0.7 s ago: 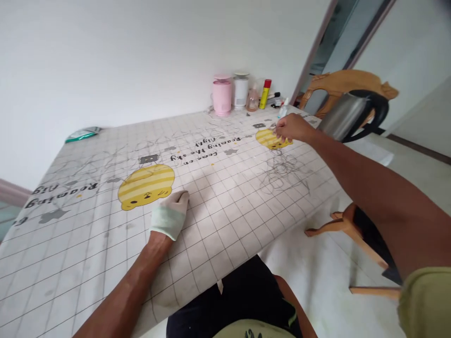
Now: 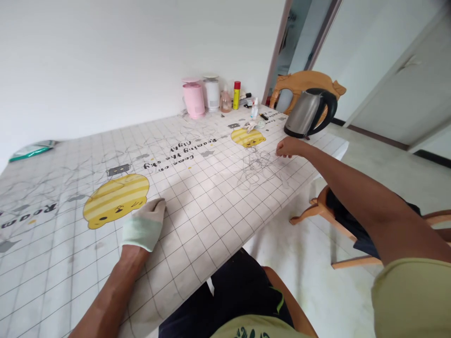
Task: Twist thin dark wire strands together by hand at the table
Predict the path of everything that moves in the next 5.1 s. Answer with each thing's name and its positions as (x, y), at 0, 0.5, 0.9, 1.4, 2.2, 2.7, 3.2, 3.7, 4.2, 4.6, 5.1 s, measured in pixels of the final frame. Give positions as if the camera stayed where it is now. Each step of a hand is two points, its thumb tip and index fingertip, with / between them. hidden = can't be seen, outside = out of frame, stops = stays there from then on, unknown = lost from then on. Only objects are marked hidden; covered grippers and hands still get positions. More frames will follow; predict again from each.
thin dark wire strands: (221, 176) (223, 172) (228, 165) (183, 179) (157, 197) (164, 203) (160, 204) (158, 196) (160, 199) (160, 198) (165, 199)
left hand: (162, 203)/(167, 203) (163, 203)/(167, 203) (164, 203)/(168, 203) (166, 198)/(173, 195) (159, 200)/(165, 203) (168, 203)/(172, 210) (169, 201)/(172, 207) (158, 197)/(160, 205) (154, 197)/(160, 195) (152, 198)/(160, 197) (156, 204)/(163, 210)
right hand: (277, 157)/(279, 156) (277, 146)/(281, 145) (294, 129)/(294, 131) (197, 157)/(200, 155) (155, 192)/(153, 190) (160, 202)/(162, 197) (157, 204)/(160, 202) (163, 193)/(162, 194) (161, 198)/(166, 202) (163, 191)/(167, 202) (169, 183)/(175, 192)

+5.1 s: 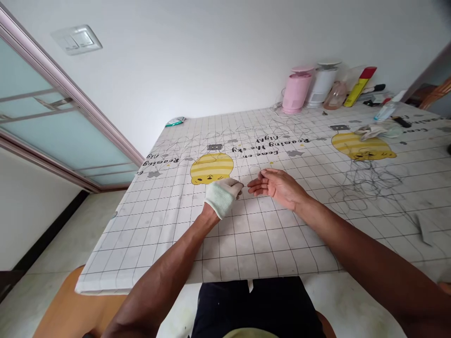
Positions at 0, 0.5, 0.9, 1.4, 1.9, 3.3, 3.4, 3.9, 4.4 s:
thin dark wire strands: (250, 183) (251, 179) (249, 182) (248, 178) (250, 178) (255, 169) (251, 171) (250, 181) (256, 175)
left hand: (242, 184)/(245, 191) (244, 184)/(246, 187) (244, 183)/(247, 179) (240, 182)/(246, 177) (244, 187)/(250, 190) (244, 173)/(243, 180) (242, 172)/(243, 179) (247, 186)/(249, 191) (245, 174)/(247, 185)
right hand: (260, 170)/(261, 180) (258, 170)/(257, 179) (251, 182)/(254, 192) (252, 180)/(253, 183) (253, 177)/(258, 185) (265, 167)/(268, 174) (262, 170)/(264, 176) (257, 179)/(255, 186) (264, 167)/(266, 172)

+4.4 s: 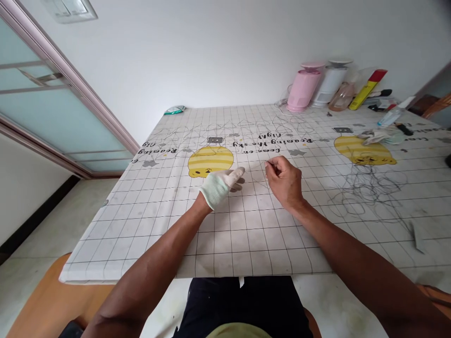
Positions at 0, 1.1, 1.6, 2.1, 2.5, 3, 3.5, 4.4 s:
thin dark wire strands: (257, 171) (249, 174) (246, 178) (252, 172) (250, 174) (250, 174) (239, 194) (267, 156)
left hand: (247, 169)/(247, 181) (239, 163)/(245, 165) (241, 168)/(242, 176) (247, 176)/(251, 174) (245, 175)/(251, 177) (244, 181)/(248, 176) (227, 168)/(232, 163) (232, 170)/(233, 167)
right hand: (266, 164)/(268, 169) (256, 174)/(250, 176) (254, 179)/(247, 181) (256, 171)/(252, 171) (257, 176)/(249, 175) (259, 170)/(256, 175) (254, 200)/(256, 202) (307, 148)/(307, 151)

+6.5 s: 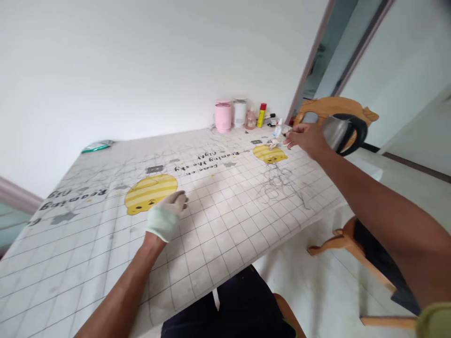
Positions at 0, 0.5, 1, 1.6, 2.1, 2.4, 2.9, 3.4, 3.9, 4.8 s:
thin dark wire strands: (233, 170) (183, 189) (184, 192) (194, 201) (198, 205) (197, 203) (194, 200) (189, 196) (189, 193) (188, 198)
left hand: (185, 195)/(188, 193) (179, 189)/(186, 187) (178, 192)/(185, 192) (192, 202)/(197, 203) (198, 202)/(198, 208) (197, 200)/(198, 207) (198, 197)/(197, 205) (190, 194)/(193, 197) (186, 195)/(189, 194) (189, 200)/(189, 208)
right hand: (286, 135)/(286, 138) (186, 184)/(188, 184) (189, 187)/(189, 193) (190, 195)/(191, 194) (193, 199)/(195, 196) (193, 199)/(195, 195) (191, 198)/(194, 196) (192, 194)/(192, 196) (193, 194)/(189, 197) (191, 193)/(187, 196)

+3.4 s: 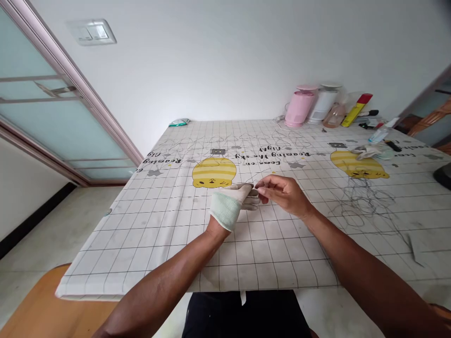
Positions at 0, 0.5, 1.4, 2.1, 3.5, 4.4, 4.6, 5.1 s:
left hand: (255, 186)/(257, 191) (251, 186)/(252, 186) (256, 193)/(252, 200) unknown
right hand: (261, 188)/(258, 189) (259, 188)/(252, 189) (260, 186)/(252, 188) (260, 188)/(253, 185) (268, 178)/(272, 180) (260, 185)/(261, 190) stops

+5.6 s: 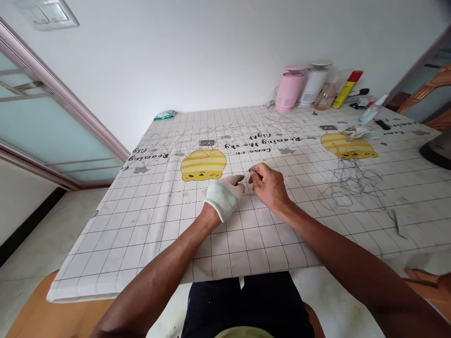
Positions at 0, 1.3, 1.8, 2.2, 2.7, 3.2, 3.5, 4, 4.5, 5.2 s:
thin dark wire strands: (247, 176) (245, 177) (246, 177) (245, 177) (255, 174) (239, 176) (238, 173) (240, 170) (242, 171) (246, 170)
left hand: (242, 186)/(246, 177) (239, 184)/(244, 185) (240, 185)/(241, 186) unknown
right hand: (252, 172)/(249, 175) (248, 176)/(246, 181) (251, 172)/(249, 176) (251, 173)/(249, 177) (260, 162)/(259, 164) (249, 179)/(239, 177) (251, 176)/(241, 171) (251, 174)/(244, 169) (253, 172)/(245, 167) (256, 168)/(248, 163)

